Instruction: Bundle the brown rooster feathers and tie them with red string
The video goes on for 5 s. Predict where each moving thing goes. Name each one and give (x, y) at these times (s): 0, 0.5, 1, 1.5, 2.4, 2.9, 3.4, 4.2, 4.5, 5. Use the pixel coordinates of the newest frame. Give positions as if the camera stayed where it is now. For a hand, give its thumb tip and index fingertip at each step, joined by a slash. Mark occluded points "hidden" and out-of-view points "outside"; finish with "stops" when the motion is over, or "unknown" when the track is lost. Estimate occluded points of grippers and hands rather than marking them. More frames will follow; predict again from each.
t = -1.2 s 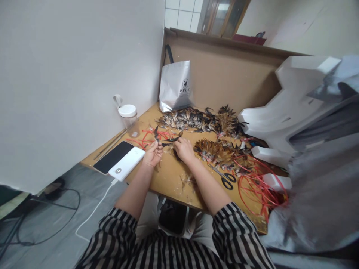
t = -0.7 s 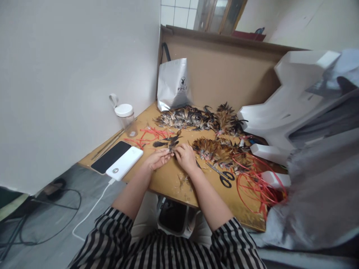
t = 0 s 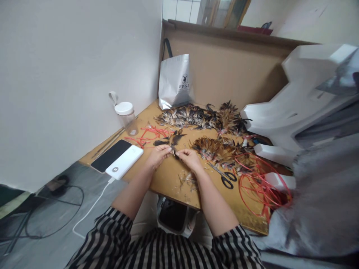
small bunch of brown rooster feathers: (173, 141) (173, 138) (174, 134) (176, 132) (183, 144) (176, 138) (175, 140) (178, 140) stops
left hand: (170, 149)/(170, 149) (169, 147)/(170, 147) (170, 142)/(170, 141) (172, 137)/(171, 137) (183, 151)/(184, 152) (178, 147)/(177, 148) (176, 147)/(175, 147) (178, 149)/(179, 148) stops
right hand: (177, 153)/(176, 155) (183, 158)/(183, 159) (186, 151)/(188, 157) (187, 159)/(187, 161) (185, 148)/(185, 150) (188, 150)/(188, 150) (182, 157)/(182, 155) (185, 149)/(185, 150) stops

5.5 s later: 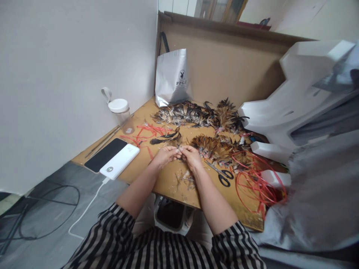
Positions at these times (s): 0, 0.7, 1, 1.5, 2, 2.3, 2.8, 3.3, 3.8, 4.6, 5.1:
small bunch of brown rooster feathers: (177, 142) (171, 138) (170, 137) (179, 142) (179, 142) (177, 140) (168, 135) (172, 137) (178, 141) (176, 139) (173, 139)
single dark rooster feather: (176, 156) (177, 156) (181, 147) (184, 141) hidden hidden hidden hidden hidden hidden hidden
left hand: (179, 151)/(180, 151) (174, 146)/(174, 147) (173, 146)/(172, 146) (179, 151)/(178, 151) (180, 152)/(180, 152) (177, 149)/(177, 151) (170, 143)/(170, 144) (174, 147)/(173, 147) (178, 150)/(178, 151) (177, 150)/(177, 151) (175, 148)/(175, 149)
right hand: (181, 148)/(181, 150) (181, 158)/(181, 159) (183, 153)/(184, 155) (181, 149)/(182, 150) (180, 150)/(181, 150) (181, 149)/(181, 149) (180, 157)/(179, 159) (183, 151)/(183, 152) (182, 149)/(181, 149) (182, 149)/(181, 150) (183, 156)/(183, 158)

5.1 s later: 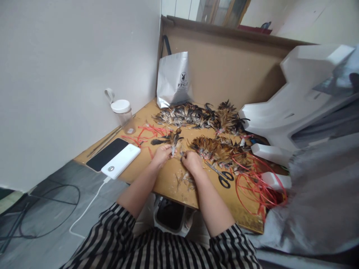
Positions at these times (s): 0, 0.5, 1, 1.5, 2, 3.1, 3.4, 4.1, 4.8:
right hand: (184, 157)/(184, 158) (177, 153)/(178, 156) (178, 155)/(177, 157) (182, 149)/(183, 149) (180, 149)/(180, 151) (180, 149)/(183, 152) (181, 149)/(184, 152) (184, 158)/(183, 160) (185, 147)/(185, 148)

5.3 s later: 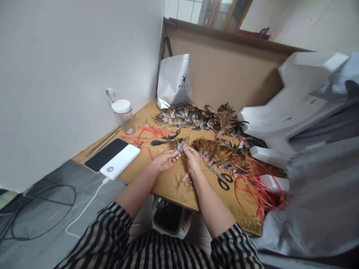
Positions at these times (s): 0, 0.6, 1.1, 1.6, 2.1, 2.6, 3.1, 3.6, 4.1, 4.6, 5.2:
small bunch of brown rooster feathers: (181, 145) (176, 142) (178, 143) (180, 143) (179, 143) (179, 144) (180, 144) (174, 141) (176, 142) (172, 139) (177, 146)
left hand: (178, 154)/(179, 153) (176, 152)/(177, 152) (178, 153)/(178, 152) (180, 153)/(180, 156) (180, 153)/(179, 155) (181, 154)/(180, 157) (182, 155)/(181, 158) (178, 151)/(179, 151) (178, 152)/(179, 152) (171, 147)/(173, 146) (177, 157)/(177, 157)

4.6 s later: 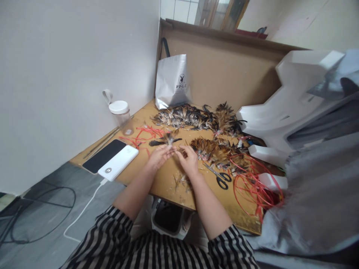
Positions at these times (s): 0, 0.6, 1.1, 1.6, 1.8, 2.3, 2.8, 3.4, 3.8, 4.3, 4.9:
small bunch of brown rooster feathers: (170, 139) (175, 146) (169, 141) (163, 139) (167, 140) (170, 140) (170, 139) (171, 140) (171, 139) (175, 142) (175, 142)
left hand: (169, 147)/(170, 147) (175, 157)/(175, 157) (171, 151)/(171, 151) (165, 146)/(165, 146) (168, 148)/(168, 148) (170, 150)/(170, 149) (170, 149)/(171, 148) (173, 150)/(174, 149) (172, 148)/(173, 147) (175, 151)/(176, 151) (177, 153)/(177, 154)
right hand: (179, 152)/(179, 148) (200, 143)/(197, 143) (209, 146)/(207, 145) (206, 190)/(204, 188) (201, 187)/(199, 185) (198, 169)/(197, 170) (185, 150)/(186, 150) (182, 154)/(181, 152) (181, 151)/(181, 154) (180, 149)/(180, 150) (179, 150)/(179, 151)

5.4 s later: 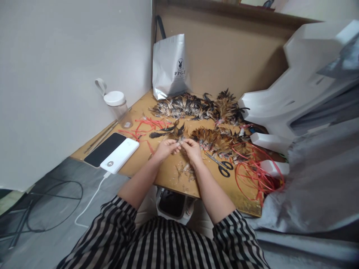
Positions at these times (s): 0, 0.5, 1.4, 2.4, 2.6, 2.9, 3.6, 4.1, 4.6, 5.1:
small bunch of brown rooster feathers: (178, 134) (157, 128) (156, 128) (155, 127) (150, 127) (151, 126) (168, 128) (169, 127) (170, 128) (174, 130)
left hand: (179, 144)/(179, 146) (162, 133)/(163, 134) (160, 133)/(160, 132) (159, 132)/(159, 132) (155, 131)/(156, 132) (155, 130)/(156, 131) (171, 137)/(172, 136) (171, 137)/(171, 136) (172, 137)/(172, 138) (176, 140)/(177, 141)
right hand: (182, 142)/(181, 143) (170, 131)/(169, 130) (169, 131)/(168, 129) (176, 133)/(176, 133) (171, 132)/(170, 130) (165, 129)/(163, 128) (173, 134)/(174, 135) (173, 138)/(172, 138) (173, 138)/(171, 140) (176, 136)/(177, 138)

